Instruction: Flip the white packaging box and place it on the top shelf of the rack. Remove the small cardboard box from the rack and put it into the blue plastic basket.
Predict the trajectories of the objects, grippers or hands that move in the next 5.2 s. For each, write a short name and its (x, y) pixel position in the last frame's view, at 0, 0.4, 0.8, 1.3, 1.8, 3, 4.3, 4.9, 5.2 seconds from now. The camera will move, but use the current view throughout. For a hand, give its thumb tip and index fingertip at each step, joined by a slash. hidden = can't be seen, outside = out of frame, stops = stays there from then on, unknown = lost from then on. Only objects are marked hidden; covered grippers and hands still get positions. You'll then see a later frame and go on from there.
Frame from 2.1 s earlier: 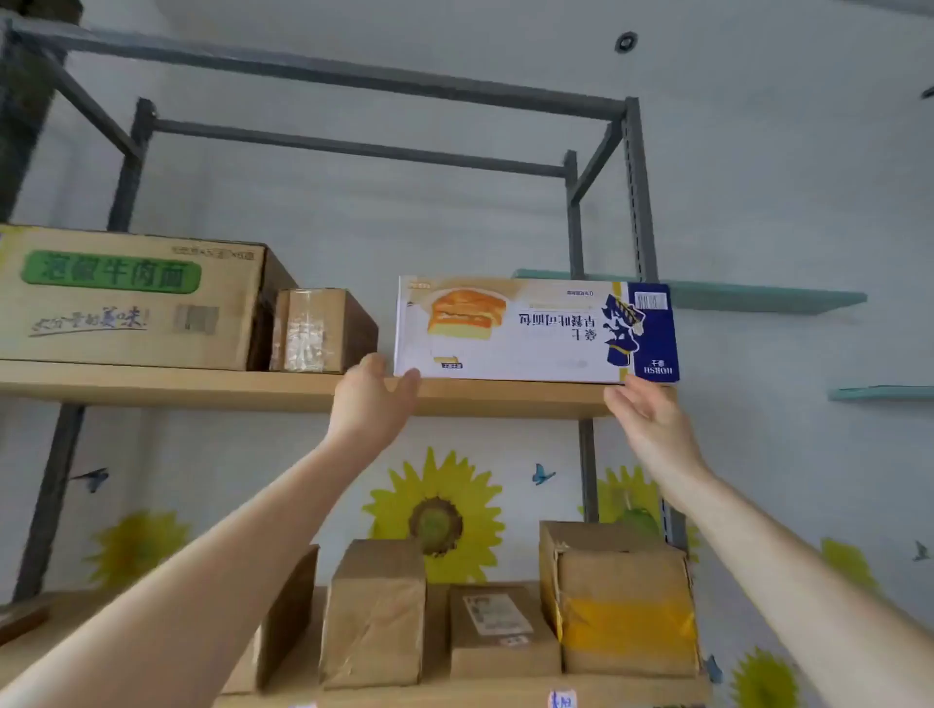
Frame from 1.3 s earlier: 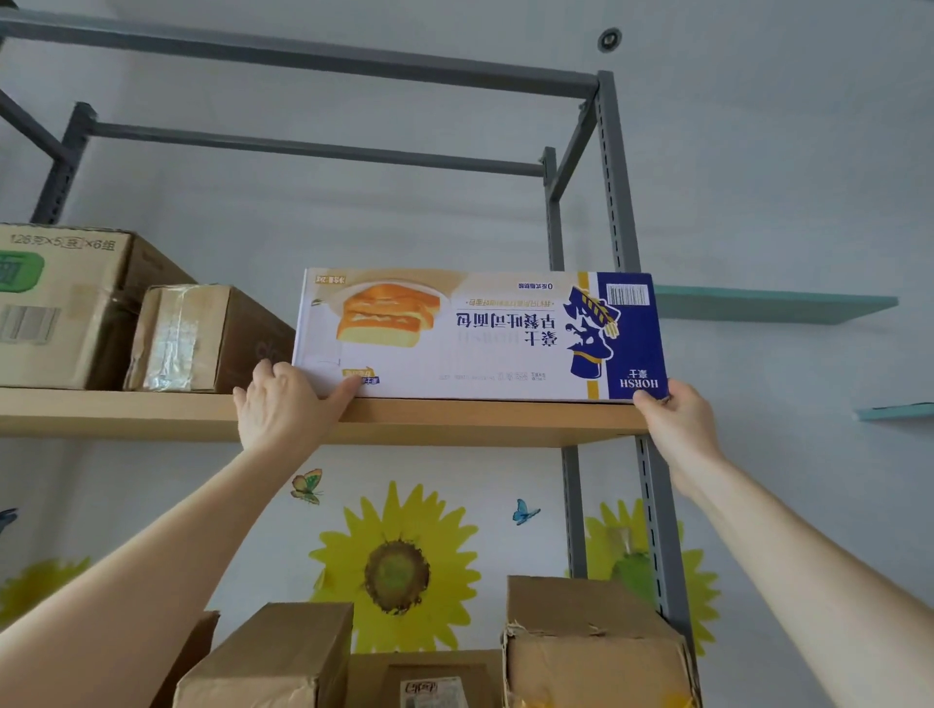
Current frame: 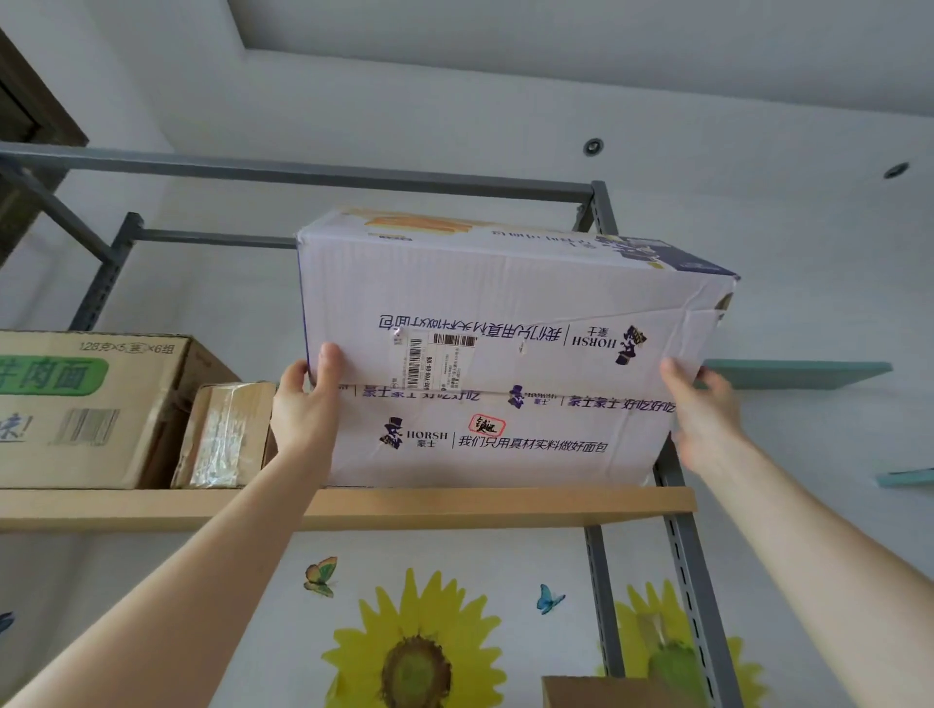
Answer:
white and blue bread box: (511, 350) (510, 350) (502, 358) (501, 365) (498, 368) (497, 415) (506, 422) stops
small cardboard box with clap print: (226, 435) (226, 435) (226, 435) (226, 435) (226, 435) (226, 435) (226, 435) (223, 436) (212, 420)
left hand: (323, 342)/(324, 365) (329, 322)/(319, 384) (332, 364)/(341, 365) (347, 411)/(321, 399) (369, 458)/(325, 429) (348, 419)/(334, 404) (318, 492)/(321, 472) (202, 423)/(197, 430) (191, 402)/(192, 390)
right hand: (660, 356)/(660, 367) (640, 421)/(644, 423) (676, 392)/(678, 405) (679, 421)/(678, 420) (667, 452)/(670, 479) (676, 417)/(676, 400) (480, 509)/(476, 493) (259, 418)/(291, 412) (256, 372)/(286, 383)

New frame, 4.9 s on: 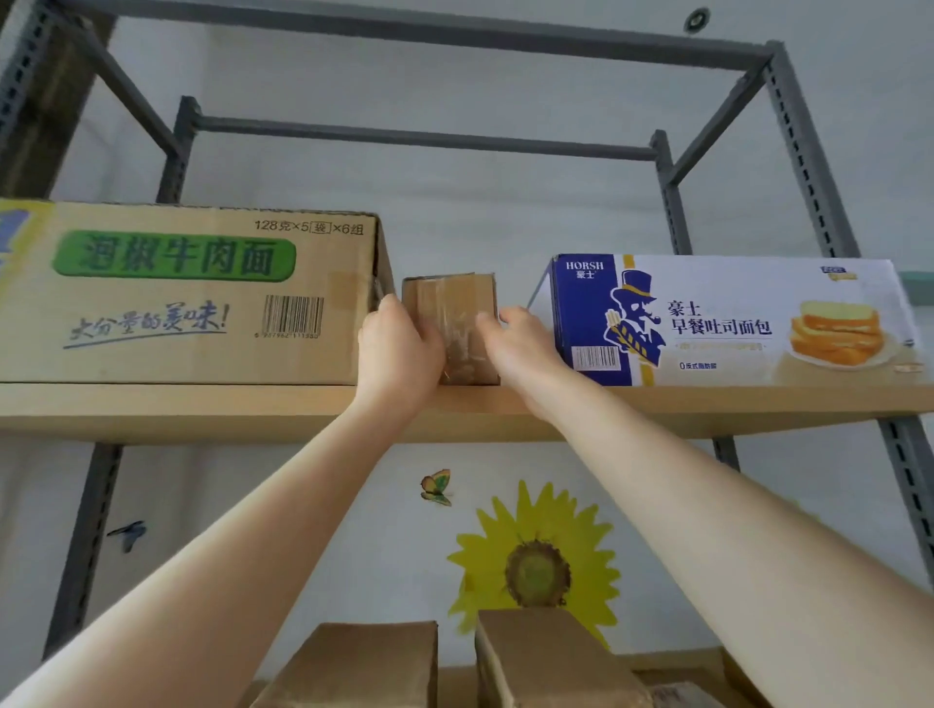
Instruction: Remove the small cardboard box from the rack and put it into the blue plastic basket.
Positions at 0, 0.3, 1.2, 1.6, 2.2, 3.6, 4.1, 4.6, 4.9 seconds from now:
small cardboard box with clap print: (451, 328) (479, 299) outside outside outside hidden hidden hidden hidden
left hand: (423, 313)/(412, 323) (453, 279)/(436, 269) outside outside outside unknown
right hand: (484, 309)/(494, 307) (529, 243)/(527, 264) outside outside outside unknown

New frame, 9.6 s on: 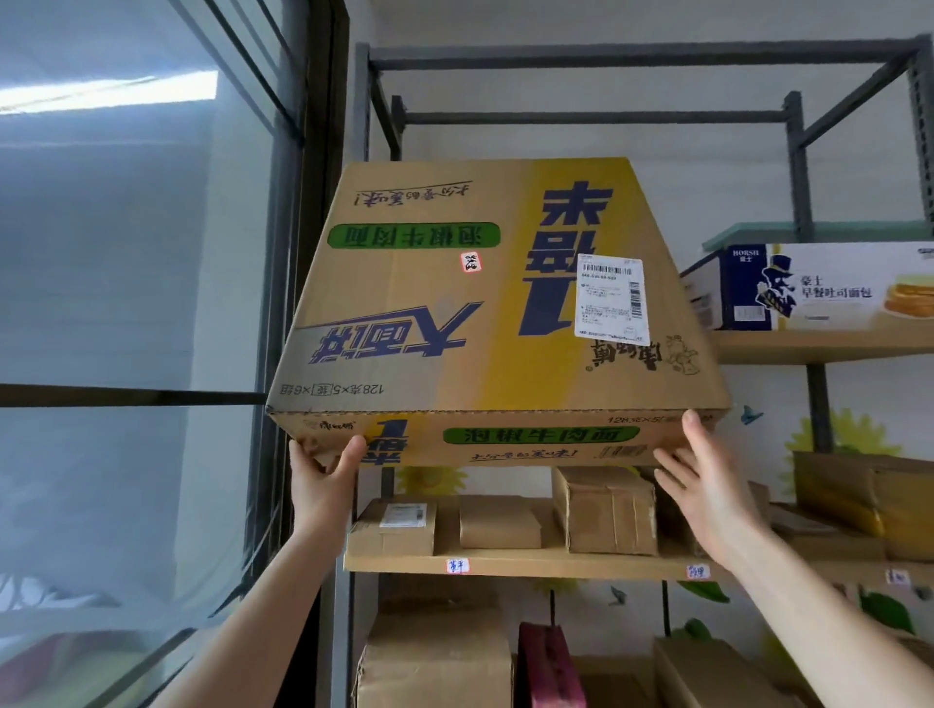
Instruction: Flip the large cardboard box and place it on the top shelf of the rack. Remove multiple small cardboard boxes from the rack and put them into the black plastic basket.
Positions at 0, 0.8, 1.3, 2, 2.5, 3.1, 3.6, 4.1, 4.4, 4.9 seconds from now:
large cardboard noodle box: (493, 309) (488, 315) (490, 316) (485, 262) (484, 279) (485, 281) (486, 316) stops
flat cardboard box with white label: (394, 528) (394, 528) (394, 528) (394, 528) (394, 528) (394, 528) (401, 522) (399, 503) (394, 504) (396, 523)
left hand: (362, 437)/(327, 422) (371, 478)/(328, 442) (353, 364)/(281, 358) (341, 307)/(340, 316) (364, 313)/(346, 308) (359, 333)/(354, 326) (365, 516)/(358, 545) (365, 542)/(355, 529) (360, 545)/(345, 528) (363, 525)/(356, 523)
right hand: (679, 414)/(683, 410) (671, 470)/(677, 438) (666, 400)/(705, 360) (626, 301)/(641, 272) (591, 315)/(604, 296) (587, 336)/(609, 318) (426, 514)/(428, 509) (433, 554)/(435, 522) (430, 558)/(434, 524) (422, 528)/(425, 529)

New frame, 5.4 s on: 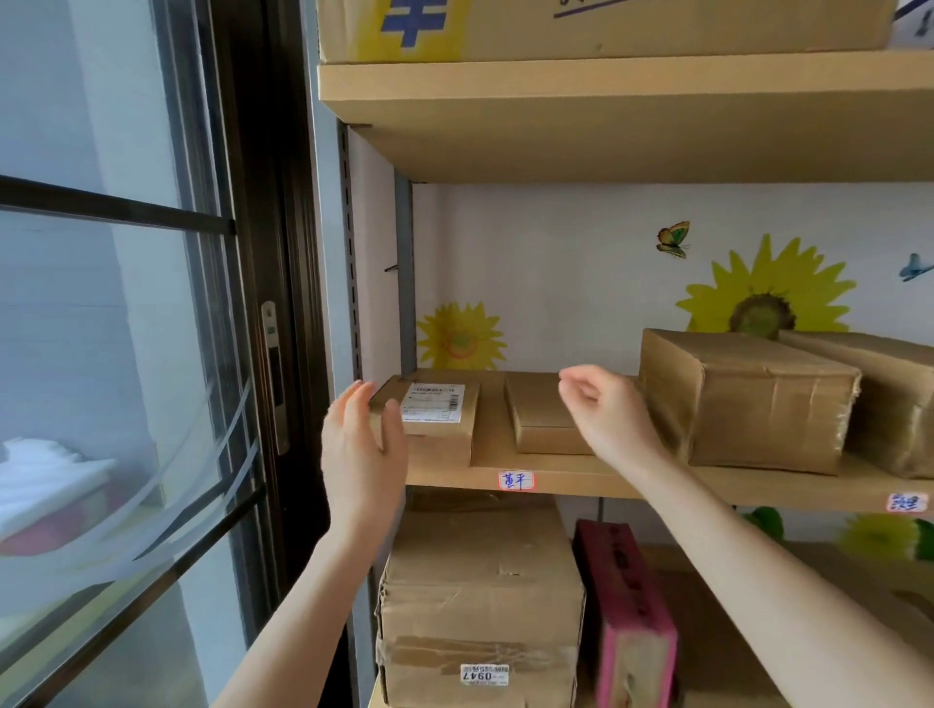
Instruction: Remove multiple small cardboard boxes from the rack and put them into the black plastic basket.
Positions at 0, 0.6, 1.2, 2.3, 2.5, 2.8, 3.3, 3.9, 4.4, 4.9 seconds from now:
flat cardboard box with red-edged stickers: (543, 413) (572, 396) (585, 331) outside hidden hidden hidden hidden hidden hidden
left hand: (387, 397)/(365, 373) (541, 388)/(531, 400) (649, 420)/(633, 355) outside unknown
right hand: (564, 378)/(557, 371) (626, 397)/(619, 386) (590, 339)/(587, 343) unknown

